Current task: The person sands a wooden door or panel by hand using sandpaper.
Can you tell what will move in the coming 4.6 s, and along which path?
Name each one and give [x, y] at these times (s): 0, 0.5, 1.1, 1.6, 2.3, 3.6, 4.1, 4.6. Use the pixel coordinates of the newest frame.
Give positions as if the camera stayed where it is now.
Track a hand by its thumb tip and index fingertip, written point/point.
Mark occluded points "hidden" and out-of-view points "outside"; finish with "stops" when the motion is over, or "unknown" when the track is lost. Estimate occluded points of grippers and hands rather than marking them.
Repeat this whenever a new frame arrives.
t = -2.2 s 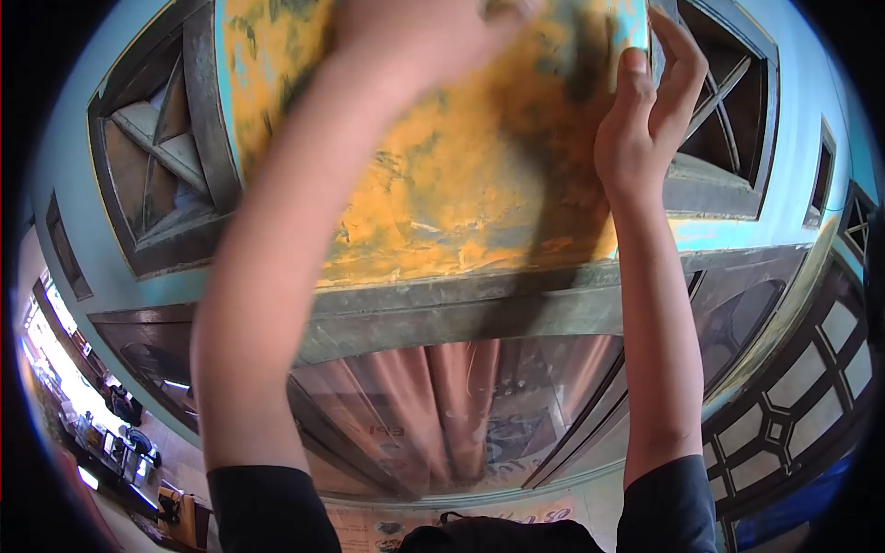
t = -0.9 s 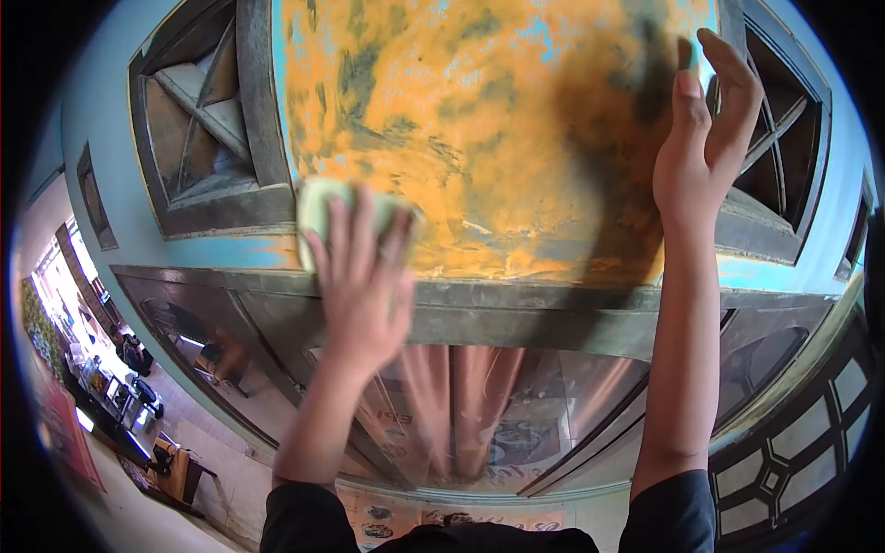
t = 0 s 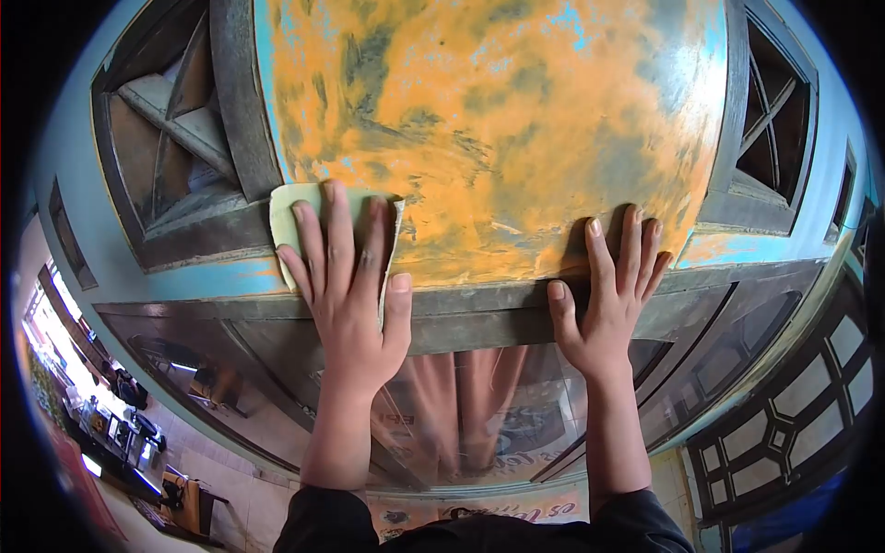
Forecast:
pale green sandpaper sheet: [336, 238] [363, 259] [340, 193] [445, 237] [375, 244] [391, 203] [489, 154] [609, 274]
left hand: [403, 272]/[370, 203] [421, 300]/[395, 234] [404, 244]/[400, 169] [478, 316]/[504, 274] [341, 326]/[322, 294] [292, 282]/[290, 225] [306, 282]/[296, 224] [460, 305]/[451, 245]
right hand: [553, 281]/[587, 224] [543, 272]/[568, 214] [528, 212]/[552, 146] [555, 259]/[560, 197] [360, 335]/[315, 265] [367, 283]/[349, 204] [420, 244]/[418, 149] [552, 318]/[581, 261]

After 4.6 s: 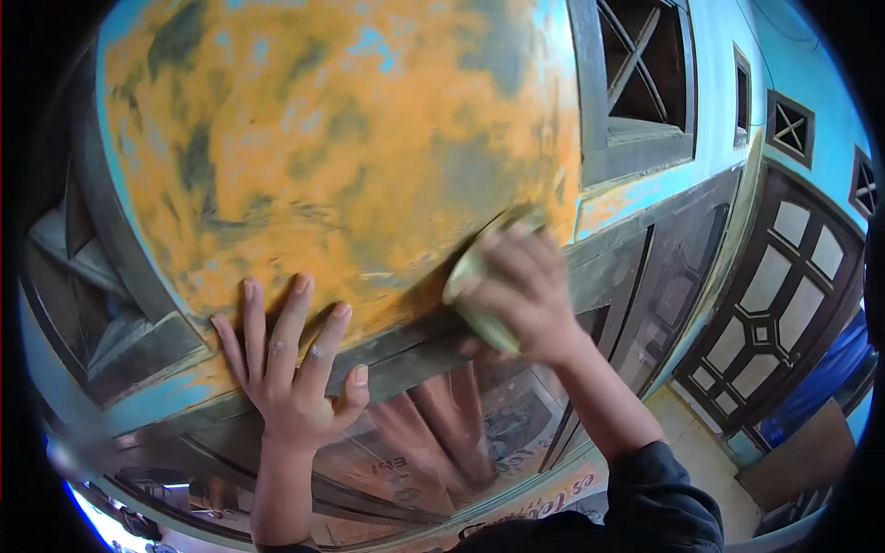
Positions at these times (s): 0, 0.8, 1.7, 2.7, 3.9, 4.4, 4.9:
pale green sandpaper sheet: [501, 276] [561, 271] [629, 213] [684, 189] [654, 195] [670, 195] [618, 222]
left hand: [359, 362]/[333, 307] [480, 319]/[449, 275] [574, 260]/[570, 205] [574, 255]/[566, 204] unknown
right hand: [461, 338]/[464, 277] [533, 327]/[543, 274] [589, 268]/[612, 213] [668, 207]/[663, 169] [635, 227]/[631, 185] [651, 214]/[645, 180] [601, 260]/[590, 218]

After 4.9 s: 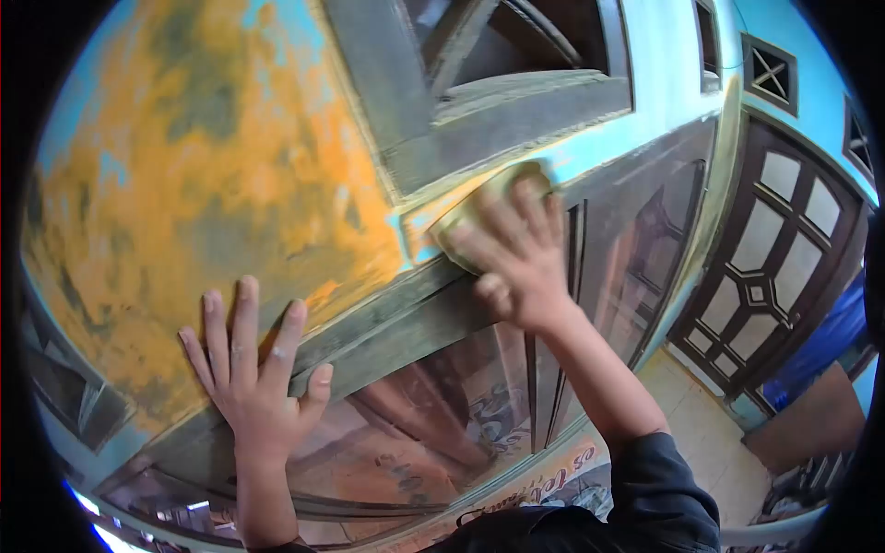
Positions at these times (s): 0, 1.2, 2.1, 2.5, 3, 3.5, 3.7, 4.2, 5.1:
pale green sandpaper sheet: [495, 221] [200, 290] [178, 231] [158, 148] [120, 205] [111, 228] [95, 227] [75, 163] hidden
left hand: [322, 361]/[290, 304] [130, 347]/[90, 293] [108, 334]/[76, 281] [114, 336]/[72, 277] unknown
right hand: [472, 276]/[452, 222] [219, 362]/[171, 305] [204, 314]/[156, 257] [169, 248]/[125, 172] [157, 259]/[97, 246] [148, 287]/[135, 280] [161, 272]/[147, 265] [180, 181]/[107, 155] [175, 160]/[142, 81]

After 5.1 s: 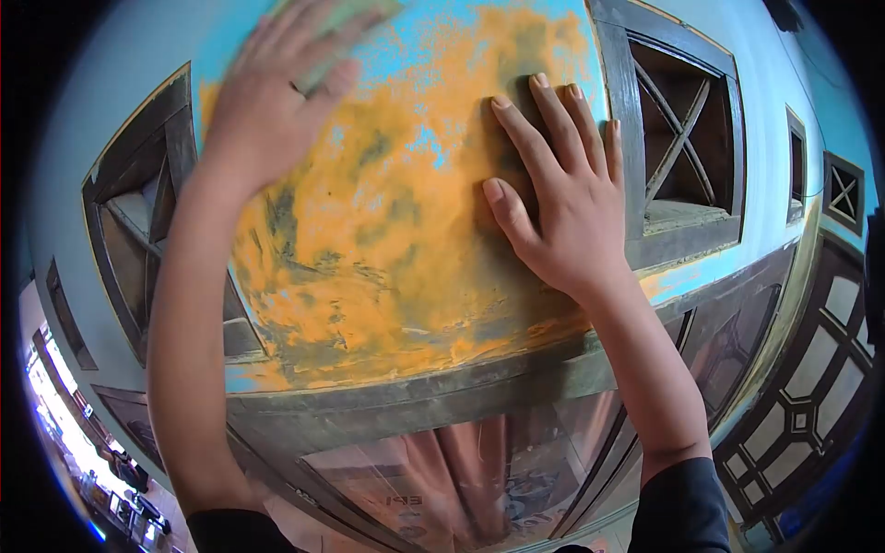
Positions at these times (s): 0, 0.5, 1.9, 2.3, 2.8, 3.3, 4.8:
pale green sandpaper sheet: [325, 30] [284, 51] [306, 383] [238, 385] [261, 390] [217, 368] [277, 385]
left hand: [359, 51]/[379, 0] [346, 20]/outside [343, 408]/[313, 365] [269, 404]/[241, 363] [295, 410]/[269, 370] [250, 389]/[229, 348] [304, 412]/[284, 370]
right hand: [501, 181]/[502, 104] [533, 261]/[538, 193] [535, 362]/[568, 308] [477, 371]/[498, 319] [475, 375]/[500, 323] [473, 371]/[500, 320] [444, 380]/[475, 328]

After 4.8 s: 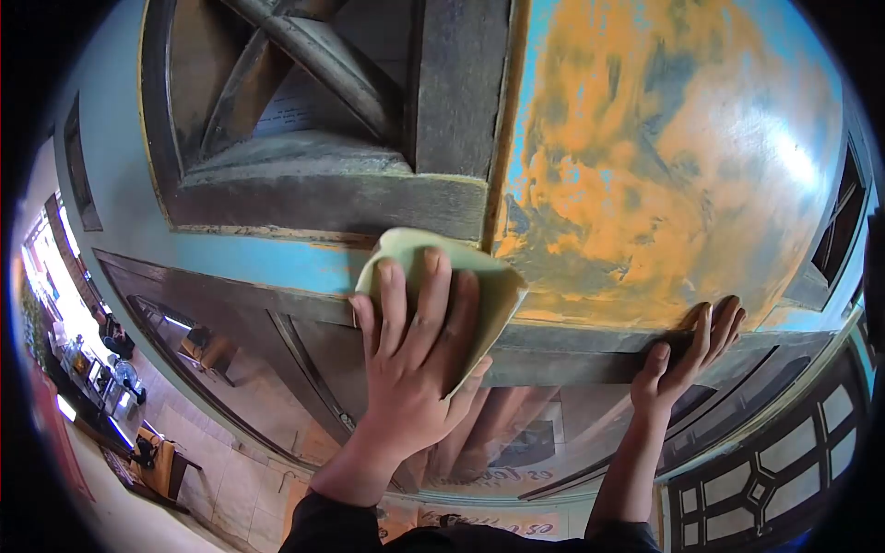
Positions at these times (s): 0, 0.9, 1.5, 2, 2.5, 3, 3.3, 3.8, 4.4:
pale green sandpaper sheet: [440, 301] [501, 312] [509, 299] [519, 245] [533, 187] [549, 114] [586, 94] outside outside
left hand: [482, 352]/[461, 282] [545, 362]/[512, 290] [564, 352]/[511, 266] [574, 301]/[528, 205] unknown
right hand: [664, 344]/[710, 301] [661, 350]/[695, 311] [663, 355]/[693, 318] [741, 298]/[761, 253] [742, 295]/[762, 251] [735, 299]/[759, 255] [734, 300]/[759, 256] [733, 303]/[758, 258] [731, 311]/[753, 268]

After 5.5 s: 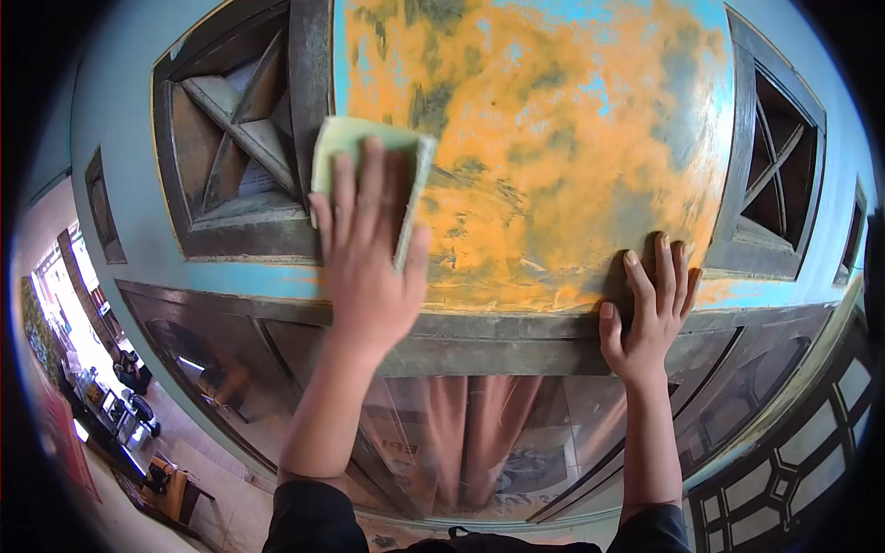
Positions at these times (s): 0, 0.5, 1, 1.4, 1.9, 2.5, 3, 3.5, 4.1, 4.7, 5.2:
pale green sandpaper sheet: [371, 184] [464, 246] [602, 176] [656, 189] [676, 197] [678, 200] [703, 143] [675, 197] [662, 252] [715, 111] [708, 110]
left hand: [431, 232]/[401, 164] [503, 307]/[500, 232] [612, 277]/[635, 209] [655, 279]/[678, 215] [671, 285]/[686, 208] [673, 294]/[690, 218] [691, 271]/[706, 193] [663, 297]/[691, 218] [654, 332]/[683, 261] [704, 219]/[719, 133] [693, 206]/[717, 132]
right hand: [611, 298]/[627, 253] [609, 304]/[626, 259] [658, 305]/[671, 262] [696, 276]/[710, 233] [725, 274]/[737, 237] unknown

